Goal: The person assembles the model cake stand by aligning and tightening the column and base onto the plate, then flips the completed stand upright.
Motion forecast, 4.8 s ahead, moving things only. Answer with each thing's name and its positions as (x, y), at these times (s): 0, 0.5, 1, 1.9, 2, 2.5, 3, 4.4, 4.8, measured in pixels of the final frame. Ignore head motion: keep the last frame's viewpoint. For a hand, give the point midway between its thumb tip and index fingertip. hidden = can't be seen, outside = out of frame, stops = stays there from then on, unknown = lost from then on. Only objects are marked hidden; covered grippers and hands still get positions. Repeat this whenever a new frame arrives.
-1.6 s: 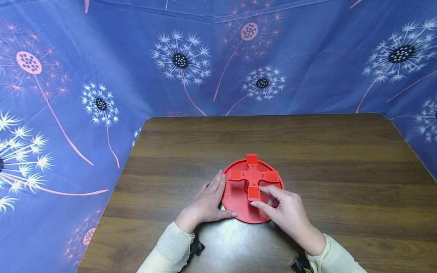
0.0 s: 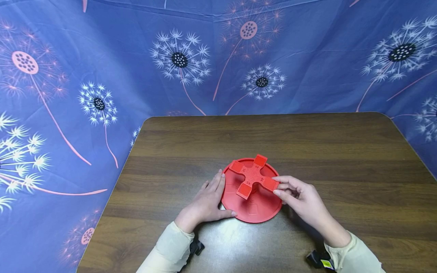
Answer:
red cross-shaped stand base: (253, 176) (253, 175) (252, 175) (253, 175) (252, 176) (253, 175) (253, 175) (255, 148) (257, 140)
red round cake stand plate: (253, 191) (253, 191) (253, 191) (253, 191) (253, 191) (253, 191) (252, 191) (258, 184) (260, 173)
right hand: (279, 189) (277, 190) (277, 191) (277, 192) (277, 192) (277, 192) (281, 193) (296, 183) (301, 173)

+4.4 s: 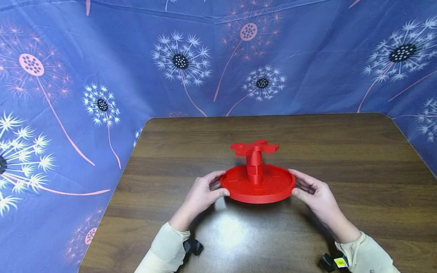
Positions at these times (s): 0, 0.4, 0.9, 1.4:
red round cake stand plate: (257, 184) (259, 173) (256, 172) (258, 177)
left hand: (232, 184) (230, 173) (222, 168) (222, 170)
right hand: (295, 183) (301, 173) (301, 175) (303, 168)

